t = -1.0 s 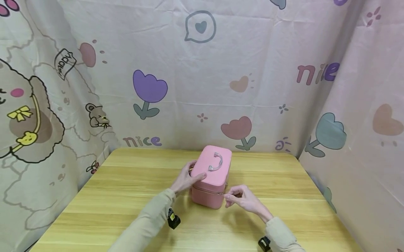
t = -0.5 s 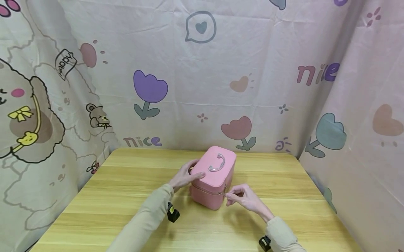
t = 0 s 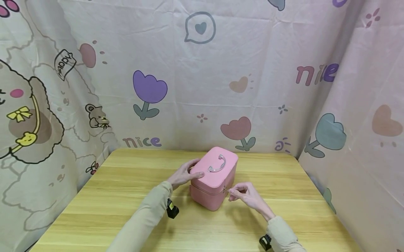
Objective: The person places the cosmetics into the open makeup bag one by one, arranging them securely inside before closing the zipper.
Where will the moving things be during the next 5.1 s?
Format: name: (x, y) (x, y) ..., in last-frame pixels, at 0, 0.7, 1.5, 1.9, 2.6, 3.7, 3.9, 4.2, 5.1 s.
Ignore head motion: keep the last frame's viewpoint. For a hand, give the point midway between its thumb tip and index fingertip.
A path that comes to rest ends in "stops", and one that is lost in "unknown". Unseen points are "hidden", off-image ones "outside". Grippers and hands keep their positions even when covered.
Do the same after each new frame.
right hand: (226, 195) (229, 195) (228, 177) (226, 177) (221, 178) (223, 177) (223, 177) (224, 176) (229, 179)

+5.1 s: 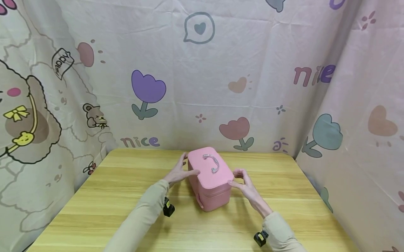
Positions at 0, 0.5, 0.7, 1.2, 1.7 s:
left hand: (188, 163) (186, 163) (182, 162) (176, 165) unknown

